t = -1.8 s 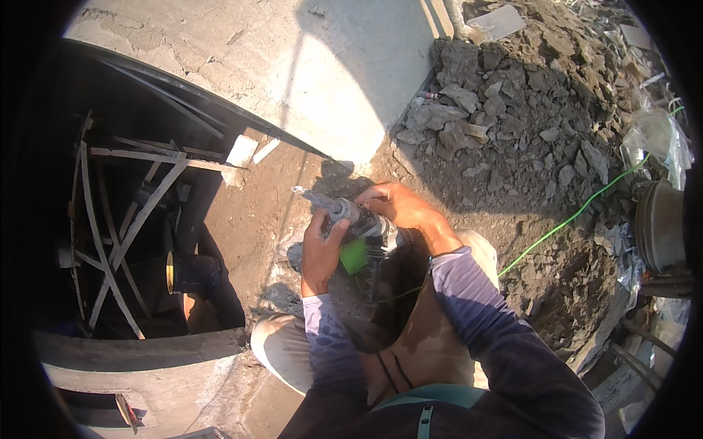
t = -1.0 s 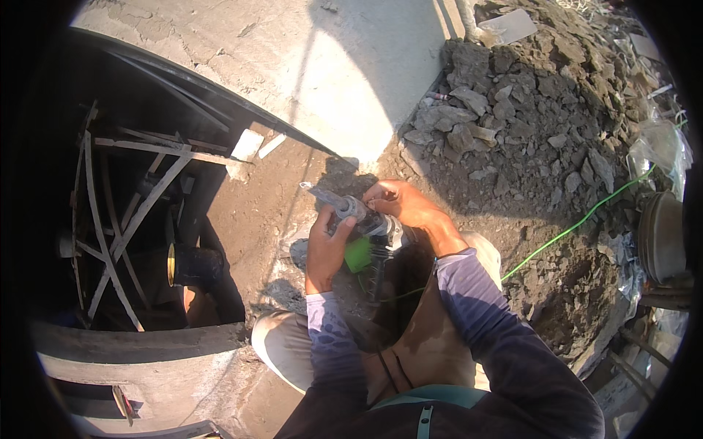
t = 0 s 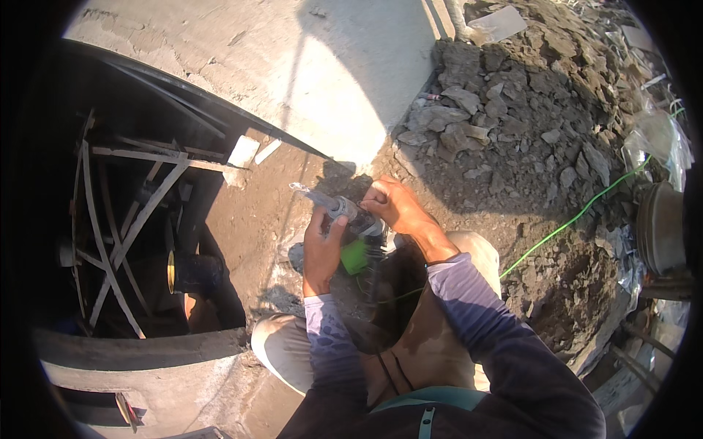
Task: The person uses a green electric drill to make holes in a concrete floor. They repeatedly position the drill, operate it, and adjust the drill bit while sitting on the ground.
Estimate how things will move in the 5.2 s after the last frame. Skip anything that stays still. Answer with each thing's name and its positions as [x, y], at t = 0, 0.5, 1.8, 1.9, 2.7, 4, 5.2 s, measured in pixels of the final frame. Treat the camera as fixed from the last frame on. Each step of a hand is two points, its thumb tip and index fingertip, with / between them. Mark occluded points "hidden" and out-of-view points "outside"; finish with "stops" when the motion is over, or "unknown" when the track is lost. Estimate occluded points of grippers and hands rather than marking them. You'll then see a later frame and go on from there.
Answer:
right hand: [371, 205]/[366, 201] [366, 206]/[359, 203] [365, 207]/[360, 204] [365, 207]/[360, 204] [367, 207]/[359, 202] [363, 206]/[359, 204] [382, 223]/[367, 191]

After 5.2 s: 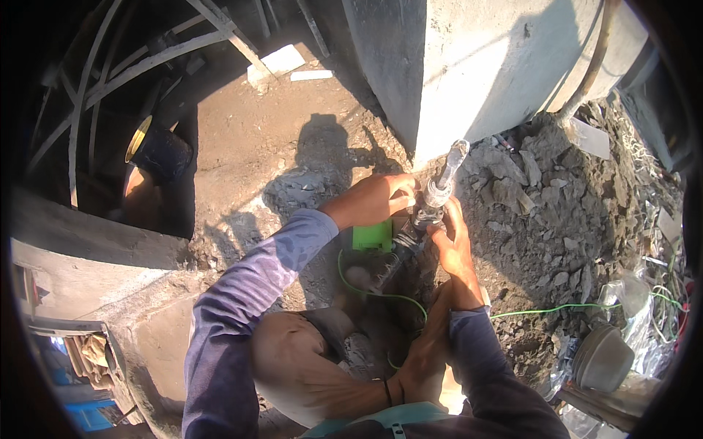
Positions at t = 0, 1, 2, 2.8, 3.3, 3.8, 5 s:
right hand: [431, 229]/[436, 191] [435, 219]/[435, 189] [437, 219]/[440, 194] [436, 229]/[442, 200] [440, 224]/[448, 194] [442, 222]/[446, 195] [443, 218]/[442, 200]

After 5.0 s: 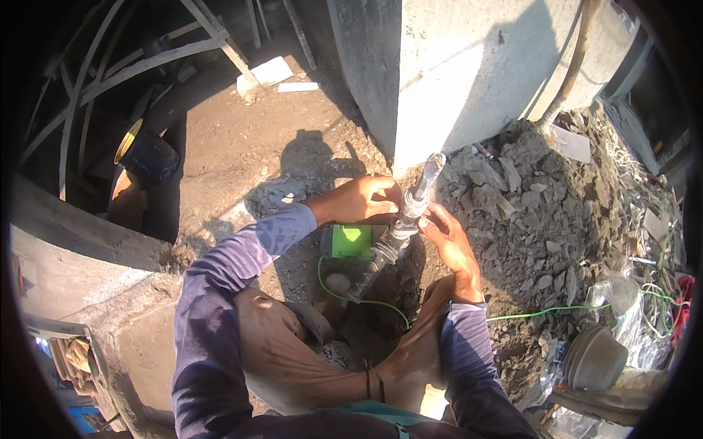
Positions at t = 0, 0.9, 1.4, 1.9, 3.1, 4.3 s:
right hand: [420, 219]/[419, 203] [421, 218]/[417, 208] [421, 219]/[418, 208] [418, 219]/[422, 192] [406, 218]/[416, 192] [404, 219]/[414, 191]

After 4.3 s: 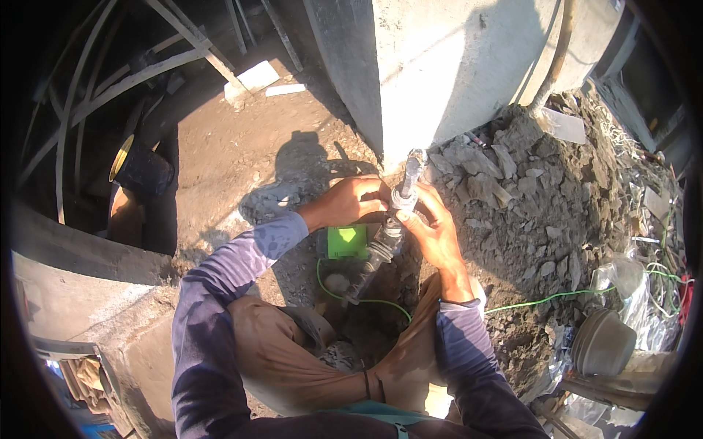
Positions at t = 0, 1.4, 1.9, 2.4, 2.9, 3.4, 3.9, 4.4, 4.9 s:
left hand: [384, 207]/[386, 199] [376, 206]/[370, 194] [379, 213]/[366, 205] stops
right hand: [397, 216]/[406, 186] [392, 206]/[399, 177] stops

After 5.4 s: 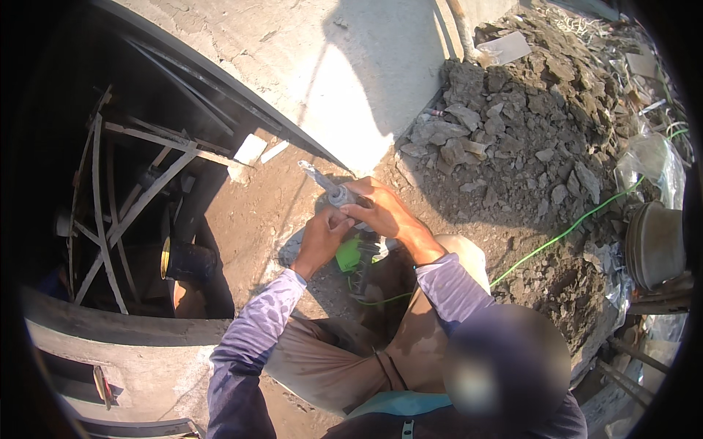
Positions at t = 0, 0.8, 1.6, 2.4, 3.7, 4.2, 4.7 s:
green electric drill with bit: [361, 245] [361, 245] [361, 246] [362, 245] [373, 233] [366, 236] [364, 237]
left hand: [351, 223]/[339, 221] [351, 222]/[339, 220] [350, 222]/[341, 217] [352, 224]/[340, 219] [356, 196]/[343, 182] [354, 185]/[338, 178] [352, 186]/[336, 179]
right hand: [348, 209]/[344, 184] [347, 209]/[343, 185] [347, 209]/[344, 185] [347, 210]/[345, 185] [394, 190]/[395, 193] [410, 215]/[406, 212] [410, 216]/[408, 213]

